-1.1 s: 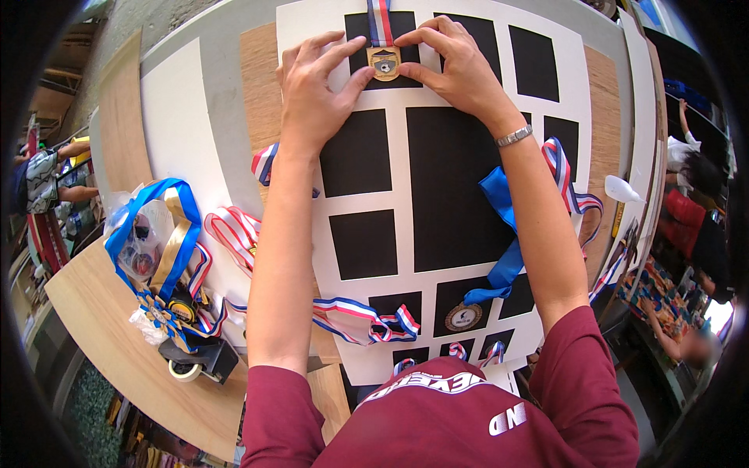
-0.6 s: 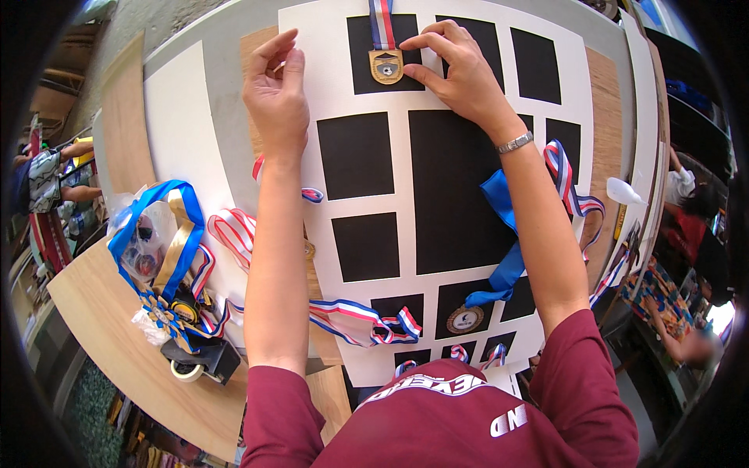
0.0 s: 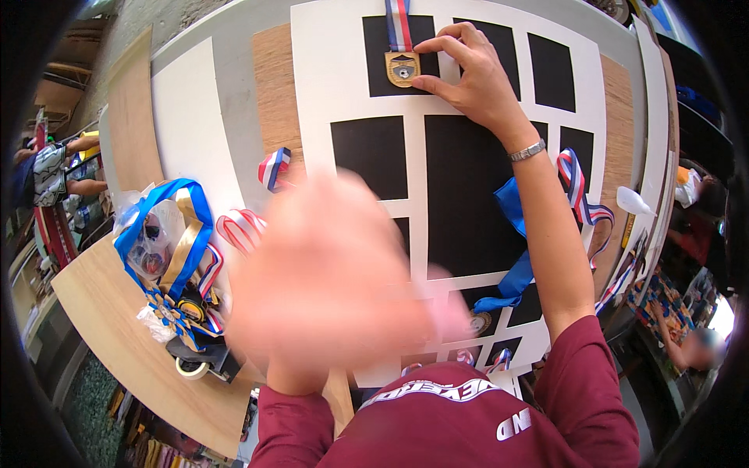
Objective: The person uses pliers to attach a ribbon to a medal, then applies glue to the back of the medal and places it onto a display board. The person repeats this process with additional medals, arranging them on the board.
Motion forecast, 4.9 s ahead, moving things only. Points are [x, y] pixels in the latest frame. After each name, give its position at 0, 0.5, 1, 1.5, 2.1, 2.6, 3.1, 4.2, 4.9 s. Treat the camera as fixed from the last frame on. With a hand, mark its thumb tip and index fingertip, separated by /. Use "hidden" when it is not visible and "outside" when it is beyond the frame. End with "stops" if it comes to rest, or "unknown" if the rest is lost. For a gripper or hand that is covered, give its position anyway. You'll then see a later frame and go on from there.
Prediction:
left hand: [398, 243]/[365, 262] [370, 106]/[358, 80] [386, 86]/[382, 55] [385, 85]/[383, 58] [388, 86]/[386, 56] [317, 70]/[309, 47] [288, 102]/[288, 94] [327, 320]/[328, 313] [350, 404]/[354, 399]
right hand: [415, 82]/[422, 51] [409, 84]/[415, 51] [411, 84]/[418, 52] [410, 83]/[418, 52] [412, 83]/[419, 51] [461, 74]/[460, 76] [469, 145]/[478, 144] [465, 309]/[472, 304] [481, 401]/[488, 395]

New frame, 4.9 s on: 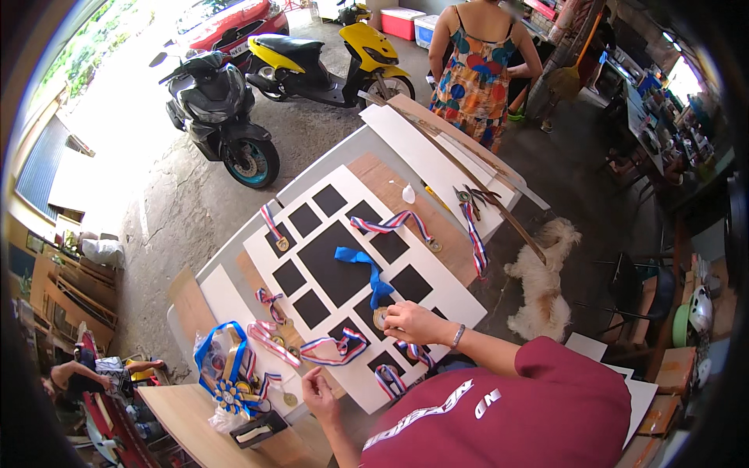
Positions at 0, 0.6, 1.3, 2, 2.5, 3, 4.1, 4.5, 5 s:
left hand: [320, 376]/[320, 370] [324, 419]/[323, 414] [328, 415]/[330, 410] [334, 413]/[336, 408] [334, 413]/[335, 409] [337, 412]/[338, 409] [330, 372]/[327, 368] [278, 285]/[262, 278] [286, 245]/[249, 248]
right hand: [388, 334]/[392, 330] [386, 394]/[388, 386] [403, 408]/[404, 401] [404, 408]/[403, 399] [397, 409]/[399, 401] [395, 401]/[396, 394] [356, 309]/[355, 304] [298, 241]/[304, 241] [287, 239]/[297, 231]

